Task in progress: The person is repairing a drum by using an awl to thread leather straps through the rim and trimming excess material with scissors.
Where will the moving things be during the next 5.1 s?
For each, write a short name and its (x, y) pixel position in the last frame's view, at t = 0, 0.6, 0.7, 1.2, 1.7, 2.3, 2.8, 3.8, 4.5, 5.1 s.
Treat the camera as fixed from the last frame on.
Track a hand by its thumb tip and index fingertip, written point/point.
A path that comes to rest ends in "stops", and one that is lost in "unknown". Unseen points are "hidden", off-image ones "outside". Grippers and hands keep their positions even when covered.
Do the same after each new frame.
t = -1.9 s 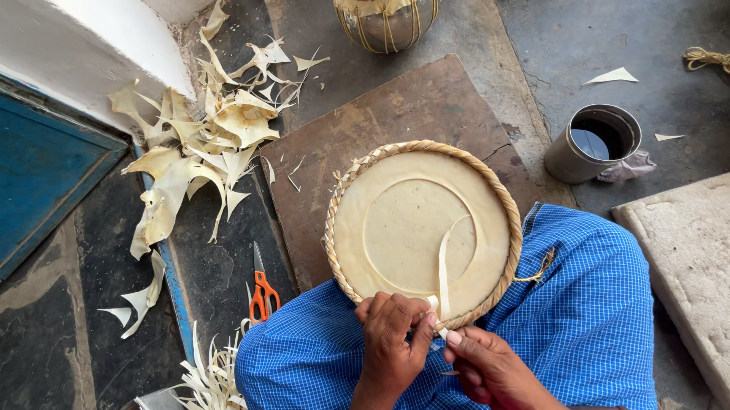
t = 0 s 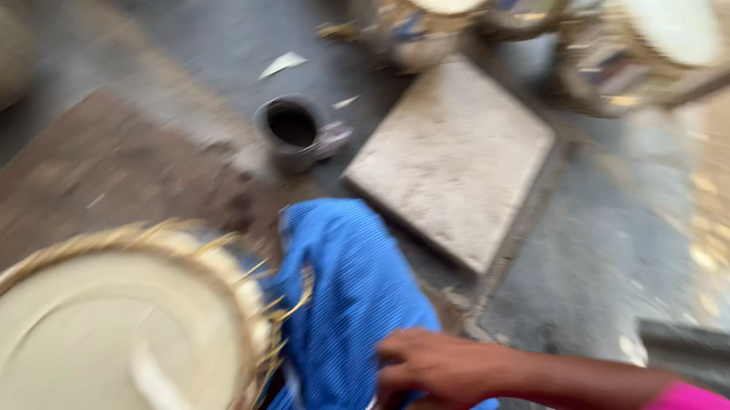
hide-topped drum with braided rim: (120, 336) (116, 336) (110, 335) (97, 330) (102, 321) (108, 318) (113, 319) (112, 320) (128, 313) (134, 309)
awl with dark wooden handle: hidden (389, 343) (361, 312) (120, 338) outside outside outside outside (116, 355) outside
pale leather lacing strip: (154, 376) outside outside outside outside outside stops
left hand: (240, 404)/(216, 398) outside outside outside outside/(186, 408) outside/(190, 407) (203, 405)/(193, 401) (196, 408)/(191, 407) outside outside/(198, 409)
right hand: outside/(390, 401) (413, 361)/(382, 321) (387, 326)/(356, 293) (97, 337)/(102, 264) outside outside outside outside (67, 309)/(95, 307) outside

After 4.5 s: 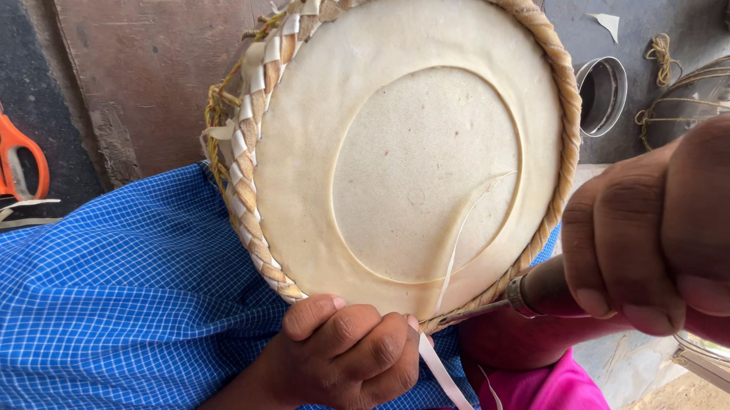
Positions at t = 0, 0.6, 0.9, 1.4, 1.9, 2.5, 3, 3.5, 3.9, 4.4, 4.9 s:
hide-topped drum with braided rim: (405, 159) (410, 161) (410, 162) (405, 161) (399, 165) (409, 162) (399, 116) (366, 184) (402, 179) (458, 249) (481, 244)
awl with dark wooden handle: (547, 289) (522, 302) (522, 297) (580, 340) (560, 406) hidden hidden outside outside outside (583, 322)
pale leather lacing strip: (429, 351) (431, 353) (427, 352) (423, 294) (412, 285) (421, 284) (410, 288) (399, 292) (413, 289) (517, 251) (523, 220)
left hand: (399, 336)/(404, 339) (400, 330)/(409, 332) (401, 328)/(410, 328) (414, 336)/(401, 328) (411, 340)/(397, 328) (411, 337)/(401, 332) (397, 335)/(402, 309) (387, 346)/(369, 342) (397, 364)/(372, 347) (448, 326)/(457, 305) (469, 300)/(464, 261)
right hand: outside (728, 328)/(680, 339) outside/(720, 332) outside outside unknown

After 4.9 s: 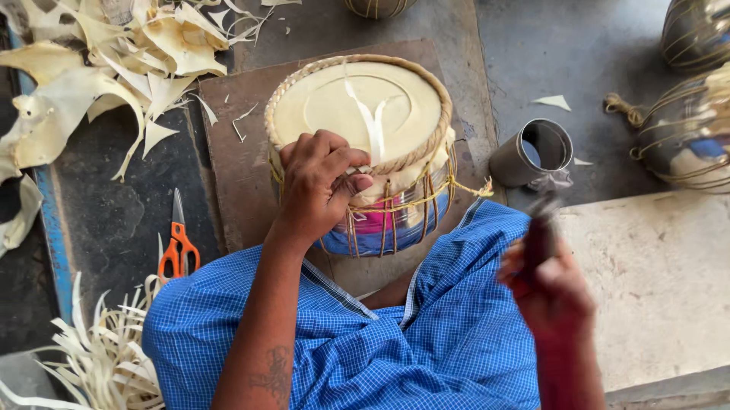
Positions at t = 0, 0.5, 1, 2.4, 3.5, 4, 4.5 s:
hide-topped drum with braided rim: (363, 148) (352, 138) (337, 128) (333, 115) (363, 154) stops
awl with dark wooden handle: (538, 241) (437, 249) (423, 246) (427, 254) (408, 304) (435, 274) (391, 318)
pale leather lacing strip: (373, 131) (357, 121) (362, 117) (369, 128) (371, 235) (369, 246) (380, 231)
left hand: (374, 182)/(366, 164) (392, 195)/(358, 156) (403, 182)/(370, 157) (408, 183)/(371, 163) (384, 253)/(371, 250) (388, 262)/(367, 264) (393, 250)/(378, 255)
right hand: (551, 275)/(533, 241) (446, 274)/(445, 235) (418, 269)/(426, 217) (447, 261)/(424, 235) (397, 319)/(402, 289) (432, 291)/(437, 256) (394, 310)/(372, 321)

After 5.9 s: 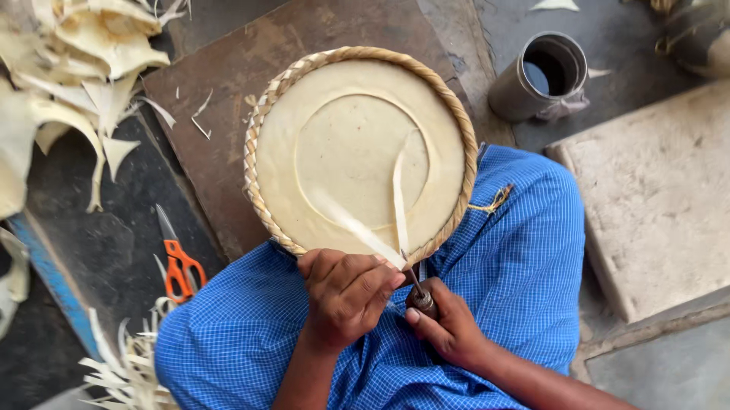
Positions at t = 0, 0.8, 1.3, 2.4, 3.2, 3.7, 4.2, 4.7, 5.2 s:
hide-topped drum with braided rim: (360, 159) (367, 162) (374, 166) (359, 166) (353, 167) (351, 159) (357, 159) (361, 156) (369, 162)
awl with dark wooden handle: (422, 301) (432, 307) (432, 307) (432, 307) (419, 302) (413, 298) (434, 312) (424, 292) (524, 330)
pale leather lacing strip: (388, 251) (405, 270) (447, 292) (383, 265) (378, 249) (374, 260) (372, 265) (382, 255) (398, 261)
left hand: (395, 274)/(389, 275) (414, 254)/(413, 251) (450, 277)/(428, 257) (405, 263)/(392, 247) (384, 260)/(369, 252) (388, 255)/(370, 251) (396, 253)/(385, 250) (409, 267)/(390, 246) (391, 269)/(381, 267)
right hand: (410, 311)/(416, 302) (445, 270)/(438, 281) (444, 251)/(425, 237) (408, 265)/(410, 251) (406, 326)/(412, 283) (403, 327)/(402, 283) (404, 267)/(407, 246) (416, 302)/(419, 272) (530, 324)/(524, 337)

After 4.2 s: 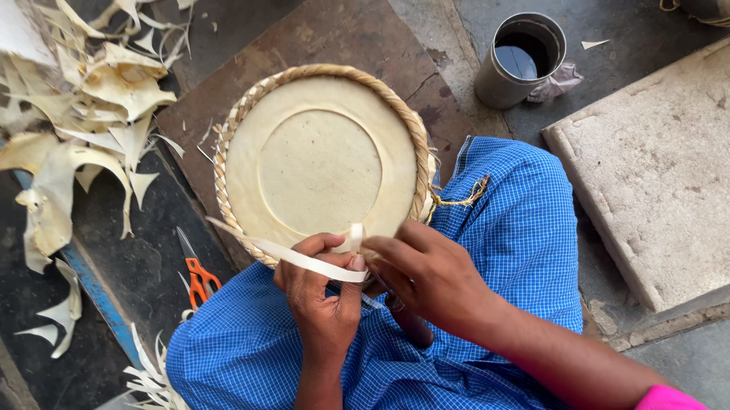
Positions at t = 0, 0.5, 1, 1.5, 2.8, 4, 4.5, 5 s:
hide-topped drum with braided rim: (323, 169) (326, 166) (337, 170) (342, 172) (337, 172) (319, 174) (292, 178) (278, 168)
awl with dark wooden handle: (405, 317) (404, 295) (519, 333) (490, 341) (490, 341) (490, 341) (518, 350) (390, 202)
pale leather lacing strip: (342, 271) (354, 261) (375, 265) (349, 288) (361, 293) (387, 318) (273, 155) (229, 98)
left hand: (365, 259)/(356, 256) (380, 272)/(361, 252) (366, 274)/(356, 272) (364, 293)/(362, 278) (354, 279)/(350, 271) (355, 274)/(343, 263) (308, 175)/(289, 174) (256, 140)/(252, 130)
right hand: (376, 272)/(378, 251) (395, 305)/(397, 275) (516, 328)/(511, 341) (440, 303)/(433, 285) (399, 300)/(387, 311) (397, 279)/(396, 274) (545, 361)/(532, 337) (415, 234)/(404, 182)

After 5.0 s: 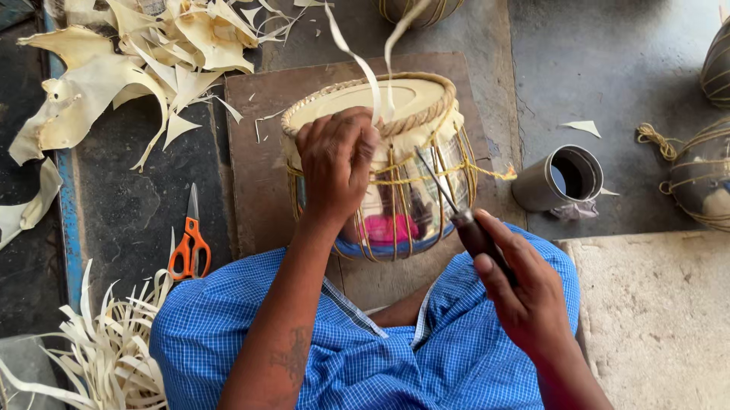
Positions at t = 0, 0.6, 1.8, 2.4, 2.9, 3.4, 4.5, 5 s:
hide-topped drum with braided rim: (379, 163) (359, 162) (356, 162) (411, 149) (430, 175) (407, 176) (401, 199) (388, 188)
awl with dark wooden handle: (470, 230) (440, 208) (431, 212) (380, 215) (394, 271) (418, 298) (406, 308) (398, 297)
pale leather lacing strip: (374, 89) (363, 102) (358, 98) (368, 110) (381, 177) (393, 242) (404, 236) (400, 234)
small black stone: hidden hidden hidden hidden hidden hidden (604, 134) (449, 238)
left hand: (380, 131)/(370, 122) (397, 152)/(362, 127) (406, 156)/(355, 139) (379, 167)/(365, 159) (399, 220)/(399, 201) (414, 271)/(414, 241) (415, 280)/(415, 257) (408, 277)/(410, 253)
right hand: (480, 265)/(486, 219) (446, 240)/(439, 200) (421, 238)/(428, 191) (387, 258)/(407, 205) (602, 183)/(598, 170) (539, 159)/(528, 152) (585, 144)/(589, 123) (453, 254)/(441, 229)

